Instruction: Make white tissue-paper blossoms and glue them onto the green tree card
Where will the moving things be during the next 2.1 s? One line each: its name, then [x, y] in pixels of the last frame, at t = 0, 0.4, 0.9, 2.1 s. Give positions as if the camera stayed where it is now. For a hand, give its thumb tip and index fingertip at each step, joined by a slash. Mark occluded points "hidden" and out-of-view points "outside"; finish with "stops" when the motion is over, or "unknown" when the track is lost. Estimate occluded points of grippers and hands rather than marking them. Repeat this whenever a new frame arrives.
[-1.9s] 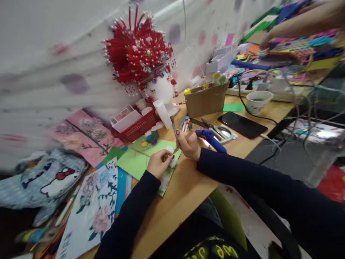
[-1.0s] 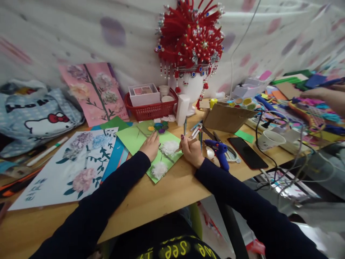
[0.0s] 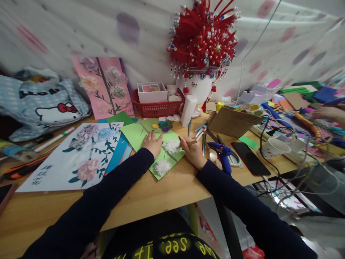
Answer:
wooden stick tool: [188, 145] [194, 143] [192, 146] [182, 149]
left hand: [160, 142]/[161, 135] [160, 142]/[161, 135] [155, 143]/[161, 138] [84, 144]/[95, 138]
right hand: [181, 139]/[180, 148] [194, 134]/[189, 146] [189, 139]/[185, 153] [177, 143]/[177, 154]

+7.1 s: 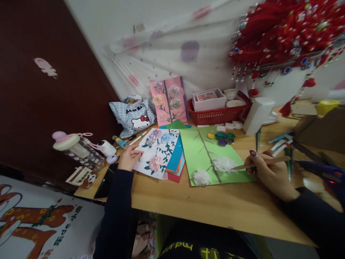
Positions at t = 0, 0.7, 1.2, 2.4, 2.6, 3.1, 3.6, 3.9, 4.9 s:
wooden stick tool: hidden hidden hidden [268, 169] [259, 169] [249, 177] [246, 173] [265, 168] [251, 170]
small white tissue piece: hidden [138, 156] [138, 149] [230, 173] [229, 164] hidden hidden hidden hidden
left hand: [141, 155]/[138, 147] [141, 155]/[140, 155] [138, 148]/[137, 148] [227, 170]/[225, 172] [224, 164]/[224, 165] [209, 163]/[213, 155] [210, 164]/[212, 154] [206, 160]/[213, 154] [196, 156]/[208, 156]

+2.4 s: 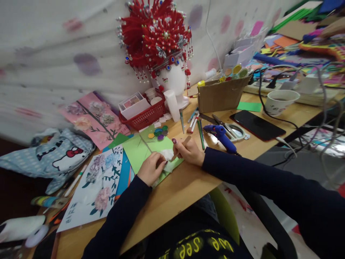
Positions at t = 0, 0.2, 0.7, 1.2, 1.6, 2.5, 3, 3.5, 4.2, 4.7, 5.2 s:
wooden stick tool: [181, 147] [177, 151] [175, 160] [172, 158] [180, 147] [174, 154] [178, 148] [178, 147] [178, 147] [174, 153] [178, 148]
small white tissue piece: [168, 163] [165, 155] hidden hidden hidden hidden hidden hidden hidden hidden hidden
small white tissue piece: hidden hidden hidden hidden hidden hidden hidden hidden [77, 195] [165, 178] [168, 163]
left hand: [165, 161]/[164, 164] [161, 159]/[162, 158] [156, 162]/[157, 152] [156, 162]/[156, 152] [152, 160]/[157, 151] [142, 162]/[152, 156] [59, 198]/[63, 193] [80, 203]/[81, 197] [73, 198]/[76, 197] [160, 177]/[162, 179] [163, 165]/[165, 167]
right hand: [172, 141]/[175, 155] [169, 151]/[173, 161] [166, 159]/[173, 165] [164, 156]/[171, 163] [175, 139]/[176, 153] [166, 150]/[171, 160] [171, 140]/[173, 155] unknown

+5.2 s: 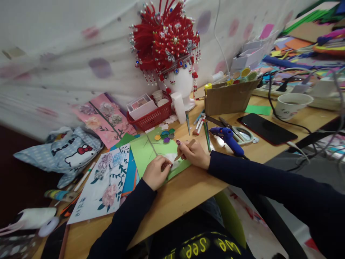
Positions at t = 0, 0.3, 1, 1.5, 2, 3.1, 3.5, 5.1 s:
wooden stick tool: [184, 150] [183, 153] [182, 157] [179, 167] [189, 184] [179, 164] [184, 167] hidden
left hand: [169, 165]/[170, 167] [168, 164]/[170, 165] [157, 163]/[159, 153] [158, 163]/[159, 153] [158, 163]/[160, 153] [159, 166]/[160, 156] [158, 167]/[160, 157] [89, 196]/[91, 191]
right hand: [179, 143]/[180, 156] [176, 152]/[179, 163] [173, 158]/[177, 164] [175, 170]/[178, 170] [174, 181]/[173, 175] [171, 164]/[175, 169] [176, 164]/[177, 170] unknown

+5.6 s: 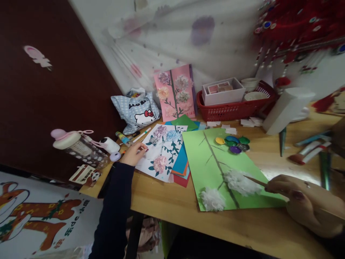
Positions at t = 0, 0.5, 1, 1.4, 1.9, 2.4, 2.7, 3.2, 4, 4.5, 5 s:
wooden stick tool: [294, 197] [296, 199] [294, 196] [295, 199] [303, 199] [289, 195] [284, 192] [258, 172] [276, 170] [313, 180] [335, 186]
small white tissue piece: [148, 150] [191, 173] [242, 184] [244, 185] [248, 180] [248, 179] [247, 178] [237, 173] hidden hidden hidden
left hand: [146, 150]/[146, 150] [189, 165]/[187, 165] [240, 179]/[237, 178] [244, 179]/[243, 175] [245, 176]/[244, 169] [243, 176]/[241, 168] [244, 177]/[241, 169] [232, 170]/[238, 168] [231, 171]/[238, 169] [228, 169]/[233, 163] [257, 191]/[262, 182]
right hand: [298, 194]/[269, 189] [287, 188]/[267, 194] [278, 182]/[269, 194] [279, 185]/[270, 196] [291, 187]/[270, 193] [274, 180]/[264, 189] [269, 178]/[263, 190] [249, 164]/[248, 179] [268, 156]/[258, 176] [306, 165]/[280, 184] [330, 169]/[295, 182]

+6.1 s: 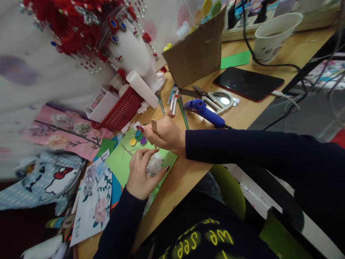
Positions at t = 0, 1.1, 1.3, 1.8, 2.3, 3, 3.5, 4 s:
wooden stick tool: [155, 129] [153, 150] [151, 149] [150, 143] [148, 150] [149, 150] [148, 152] [147, 154]
green tree card with white blossoms: [141, 164] [142, 169] [137, 164] [126, 165] [122, 170] stops
left hand: [164, 167]/[158, 153] [115, 173]/[114, 170] [114, 163]/[114, 160] [78, 181]/[82, 174] [78, 210]/[83, 205] [81, 220]/[88, 214] [80, 220]/[86, 214] unknown
right hand: [140, 129]/[152, 141] [143, 135]/[150, 147] [139, 135]/[149, 146] [139, 134]/[151, 143] [136, 138]/[148, 147] [136, 139]/[149, 147] unknown

